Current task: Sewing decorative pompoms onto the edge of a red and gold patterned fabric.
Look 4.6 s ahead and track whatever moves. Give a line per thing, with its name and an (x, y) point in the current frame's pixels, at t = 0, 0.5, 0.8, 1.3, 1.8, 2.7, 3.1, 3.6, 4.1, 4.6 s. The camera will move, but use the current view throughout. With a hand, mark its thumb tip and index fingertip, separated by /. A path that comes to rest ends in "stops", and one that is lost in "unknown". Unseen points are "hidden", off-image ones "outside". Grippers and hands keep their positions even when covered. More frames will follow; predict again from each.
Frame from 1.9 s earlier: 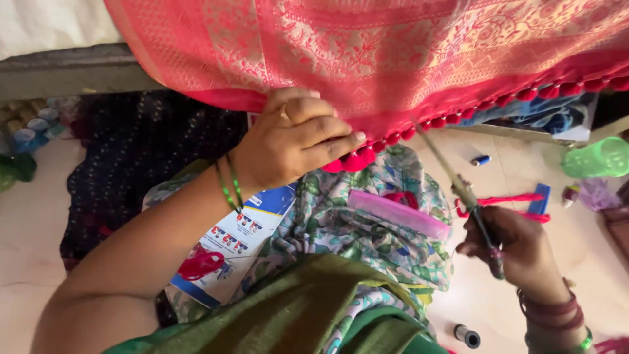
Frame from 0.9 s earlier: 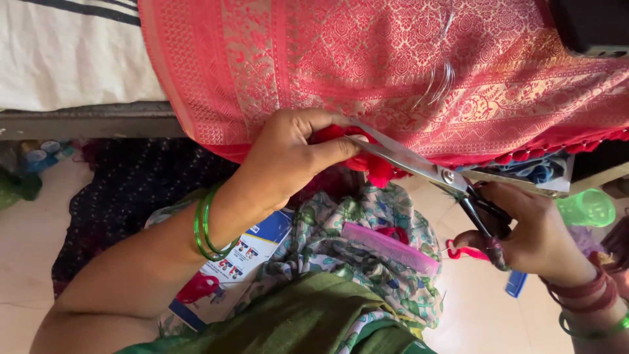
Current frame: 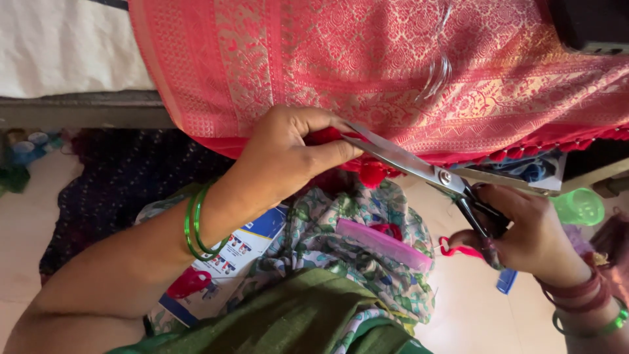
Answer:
red and gold patterned fabric: (374, 69) (372, 68) (379, 68) (375, 67) (375, 67) (373, 66) (374, 57) (368, 90) (361, 102) (366, 81)
black-handled scissors: (447, 180) (445, 179) (474, 172) (441, 177) (453, 186) (453, 183) (429, 262) (376, 288) (375, 281) (375, 281)
left hand: (356, 149)/(361, 139) (357, 155)/(361, 146) (355, 155)/(357, 145) (352, 145)/(358, 137) (357, 147)/(355, 141) (357, 148)/(356, 142) (329, 213)/(330, 207) (318, 154)/(334, 148) (327, 185)/(344, 179) (311, 210)/(306, 173)
right hand: (450, 246)/(479, 204) (452, 242)/(482, 207) (472, 231)/(495, 195) (451, 240)/(475, 199) (455, 250)/(480, 213) (452, 236)/(480, 220) (437, 293)/(443, 267) (403, 317)/(394, 293) (391, 283)/(387, 268) (347, 169)/(344, 142)

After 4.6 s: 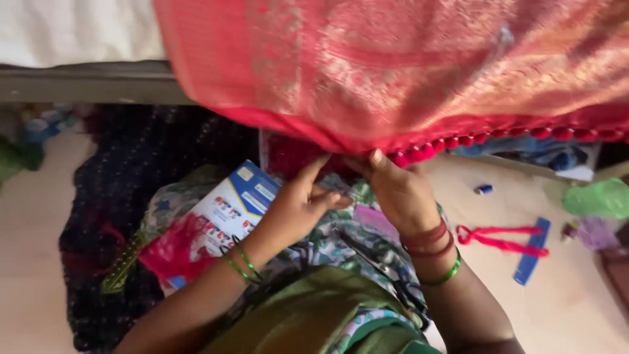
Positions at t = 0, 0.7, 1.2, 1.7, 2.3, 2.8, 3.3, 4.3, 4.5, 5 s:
red and gold patterned fabric: (398, 59) (421, 43) (421, 43) (421, 43) (421, 43) (421, 43) (421, 43) (395, 69) (398, 68) (402, 74)
red thread bundle: (180, 246) (191, 259) (171, 245) (378, 229) (497, 213) (401, 238) (469, 215) (355, 201) (350, 200) (332, 199)
left hand: (336, 195)/(330, 158) (191, 242)/(195, 235) (245, 248)/(243, 239) (377, 246)/(370, 230) (345, 211)/(336, 208) (385, 261)/(367, 255) (319, 177)/(304, 134) (312, 154)/(328, 165) (321, 169)/(326, 170) (321, 183)/(324, 174)
right hand: (378, 152)/(373, 125) (368, 207)/(361, 211) (333, 228)/(331, 225) (378, 228)/(375, 223) (524, 194)/(520, 187) (435, 205)/(432, 197) (503, 185)/(503, 179) (360, 186)/(359, 187) (350, 172)/(344, 175) (345, 185)/(339, 183)

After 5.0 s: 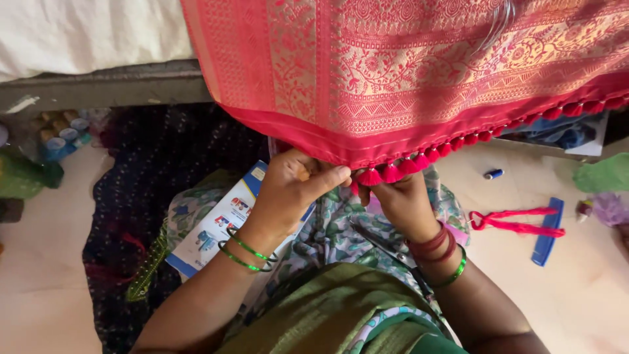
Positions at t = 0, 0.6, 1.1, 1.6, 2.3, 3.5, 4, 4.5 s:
red and gold patterned fabric: (418, 59) (409, 71) (420, 59) (448, 26) (421, 58) (404, 70) (404, 67) (390, 107)
red thread bundle: (355, 189) (336, 197) (334, 200) (349, 189) (350, 186) (350, 184) (342, 171) (335, 173)
left hand: (343, 174)/(345, 165) (335, 160)/(349, 186) (348, 173)/(348, 191) (340, 154)/(354, 164) (349, 147)/(370, 159) (347, 171)/(363, 178) (334, 170)/(336, 166) (338, 162)/(342, 157)
right hand: (365, 175)/(359, 173) (351, 185)/(348, 177) (386, 179)/(395, 179) (366, 174)/(362, 171) (395, 141)/(411, 134) (353, 238)/(342, 232) (349, 145)/(348, 143) (393, 181)/(404, 168)

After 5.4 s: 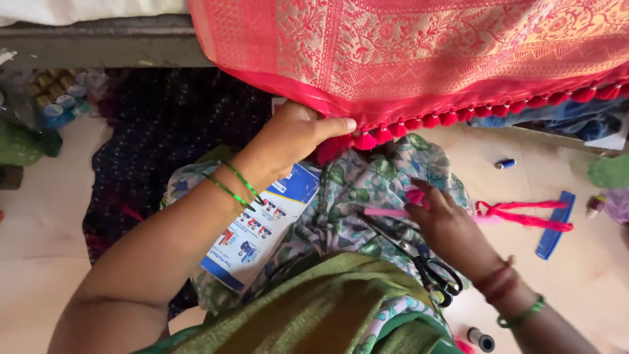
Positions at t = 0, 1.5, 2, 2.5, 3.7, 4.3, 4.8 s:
red and gold patterned fabric: (418, 44) (423, 35) (411, 53) (419, 52) (448, 11) (400, 53) (408, 44)
pink comb: (428, 214) (412, 169) (407, 208) (425, 202) (425, 202) (425, 202) (404, 217)
red thread bundle: (332, 148) (334, 157) (342, 159) (338, 168) (343, 163) (354, 165) (338, 150)
left hand: (351, 126)/(355, 112) (347, 130)/(351, 132) (345, 149)/(351, 157) (336, 153)/(327, 131) (351, 147)/(347, 145) (345, 136)/(351, 127) (344, 131)/(349, 127)
right hand: (422, 221)/(408, 209) (388, 179)/(366, 169) (396, 210)/(386, 187) (359, 141)/(348, 145) (356, 145)/(349, 129) (367, 160)/(359, 160) (396, 217)/(388, 202)

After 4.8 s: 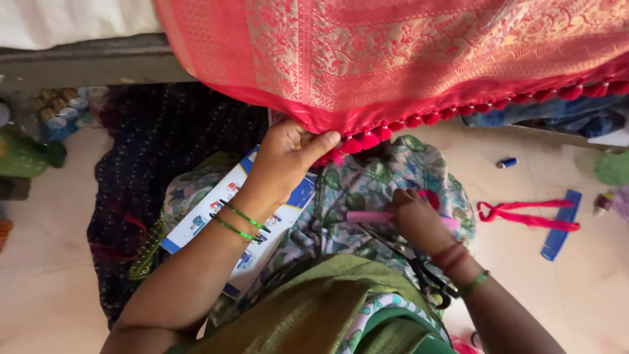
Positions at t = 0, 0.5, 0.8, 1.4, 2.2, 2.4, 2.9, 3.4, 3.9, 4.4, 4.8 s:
red and gold patterned fabric: (393, 49) (395, 59) (391, 56) (399, 50) (406, 56) (411, 46) (410, 30) (396, 17) (424, 12) (389, 51) (388, 56)
pink comb: (403, 218) (462, 187) (433, 177) (407, 171) (426, 199) stops
red thread bundle: (330, 156) (326, 173) (328, 167) (328, 163) (336, 184) (340, 157) (356, 194) (334, 162) (336, 163) (337, 165) (342, 161)
thin silver thread: hidden hidden hidden hidden hidden hidden hidden (521, 14) (428, 82) (312, 152) (325, 162)
left hand: (335, 137)/(340, 133) (338, 153)/(344, 154) (329, 147)/(340, 148) (334, 140)/(338, 145) (340, 171)/(341, 169) (337, 151)/(324, 129) (347, 153)/(354, 154) (345, 153)/(345, 142) (352, 151)/(359, 154) (321, 138)/(330, 136) (335, 142)/(346, 141)
right hand: (396, 219)/(388, 204) (449, 170)/(467, 172) (433, 176)/(444, 169) (379, 186)/(353, 172) (348, 137)/(339, 138) (354, 146)/(340, 159) (357, 171)/(351, 180) (533, 17)/(538, 20) (385, 186)/(371, 173) (625, 217)/(608, 181) (420, 194)/(416, 172)

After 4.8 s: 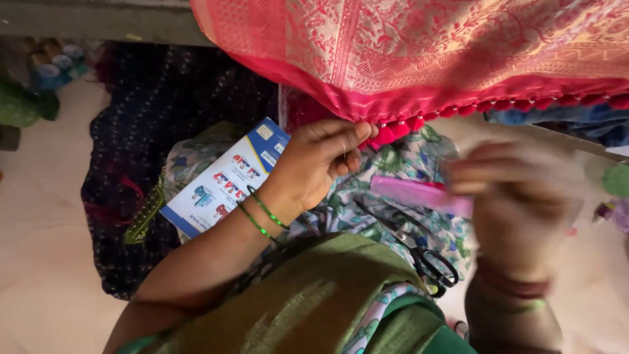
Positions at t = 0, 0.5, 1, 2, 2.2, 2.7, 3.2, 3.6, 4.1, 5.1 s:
red and gold patterned fabric: (428, 44) (446, 35) (468, 29) outside (473, 4) (461, 34) (472, 16) (462, 33) (471, 26) (435, 39)
red thread bundle: (362, 152) (369, 148) (362, 171) (342, 134) (338, 127) (322, 140) (335, 154) (345, 164) (345, 158) (347, 145)
thin silver thread: (345, 152) (350, 161) hidden hidden (372, 135) (365, 146) (369, 143) (372, 141) (368, 137) (361, 131)
left hand: (357, 132)/(368, 132) (366, 136)/(378, 137) (370, 141)/(375, 148) (354, 133)/(359, 113) (359, 130)/(363, 126) (354, 139)/(349, 132) (346, 138)/(344, 132) (350, 145)/(355, 139) (344, 136)/(342, 130) (349, 146)/(336, 140)
right hand: (443, 197)/(444, 174) (373, 190)/(376, 153) (393, 190)/(386, 180) (362, 97)/(354, 90) (368, 111)/(366, 92) (400, 171)/(378, 161) (344, 115)/(336, 107) (389, 157)/(385, 144) (350, 116)/(346, 110) (367, 134)/(367, 135)

